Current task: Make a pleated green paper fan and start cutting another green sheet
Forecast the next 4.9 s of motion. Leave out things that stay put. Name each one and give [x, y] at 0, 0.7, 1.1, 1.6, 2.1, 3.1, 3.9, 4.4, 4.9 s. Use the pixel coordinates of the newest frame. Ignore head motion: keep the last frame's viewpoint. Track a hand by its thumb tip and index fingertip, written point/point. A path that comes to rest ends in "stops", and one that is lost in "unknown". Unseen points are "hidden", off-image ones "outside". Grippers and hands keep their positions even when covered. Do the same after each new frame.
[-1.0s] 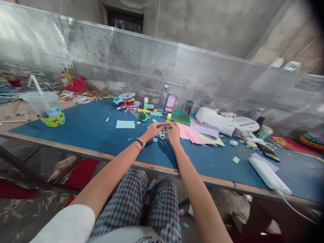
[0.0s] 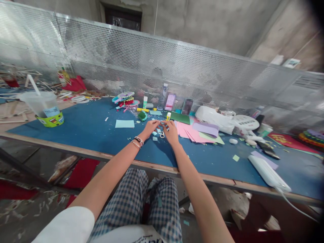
left hand: [160, 122]/[162, 124] [164, 126]/[162, 127] [165, 129]/[163, 127] [165, 126]/[164, 129] [165, 127]/[164, 129] [165, 126]/[164, 128] [164, 125]/[164, 128] [164, 128]/[165, 129] [166, 126]/[166, 127]

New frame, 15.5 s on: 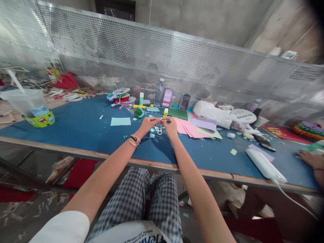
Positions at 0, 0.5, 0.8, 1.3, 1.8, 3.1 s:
left hand: [160, 118]/[161, 122] [158, 115]/[160, 118] [158, 116]/[160, 118] [152, 113]/[154, 116] [145, 113]/[146, 115] [156, 123]/[159, 122]
right hand: [162, 120]/[163, 120] [166, 118]/[165, 119] [166, 118]/[165, 119] [166, 119]/[165, 119] [166, 119]/[166, 120] [181, 118]/[180, 119]

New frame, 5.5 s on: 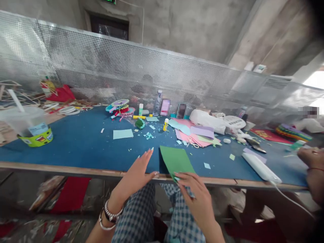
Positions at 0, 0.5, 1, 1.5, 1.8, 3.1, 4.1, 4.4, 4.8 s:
dark green paper sheet: [177, 162] [166, 158] [166, 154] [166, 155] [166, 154] stops
left hand: [156, 172]/[154, 151] [157, 181]/[161, 168] [160, 167]/[162, 161] [157, 165]/[161, 159] [154, 164]/[161, 159] [173, 181]/[172, 167] [159, 183]/[167, 167] [160, 182]/[167, 167] [161, 181]/[168, 166]
right hand: [180, 183]/[176, 184] [163, 179]/[160, 176] [176, 171]/[177, 171] [175, 168]/[180, 173] [175, 168]/[181, 171] [175, 165]/[180, 169] [164, 185]/[161, 171] [168, 183]/[164, 170] [175, 183]/[171, 173]

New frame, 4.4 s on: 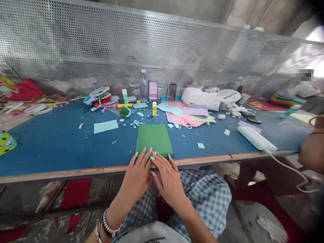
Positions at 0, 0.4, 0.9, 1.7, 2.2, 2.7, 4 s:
left hand: [149, 172]/[156, 155] [150, 171]/[156, 155] [155, 172]/[156, 154] [145, 169]/[149, 157] [143, 171]/[149, 157] [143, 170]/[149, 158] [149, 176]/[152, 162]
right hand: [156, 173]/[151, 160] [164, 171]/[160, 161] [169, 169]/[162, 162] [173, 159]/[172, 153] [171, 152]/[173, 157] stops

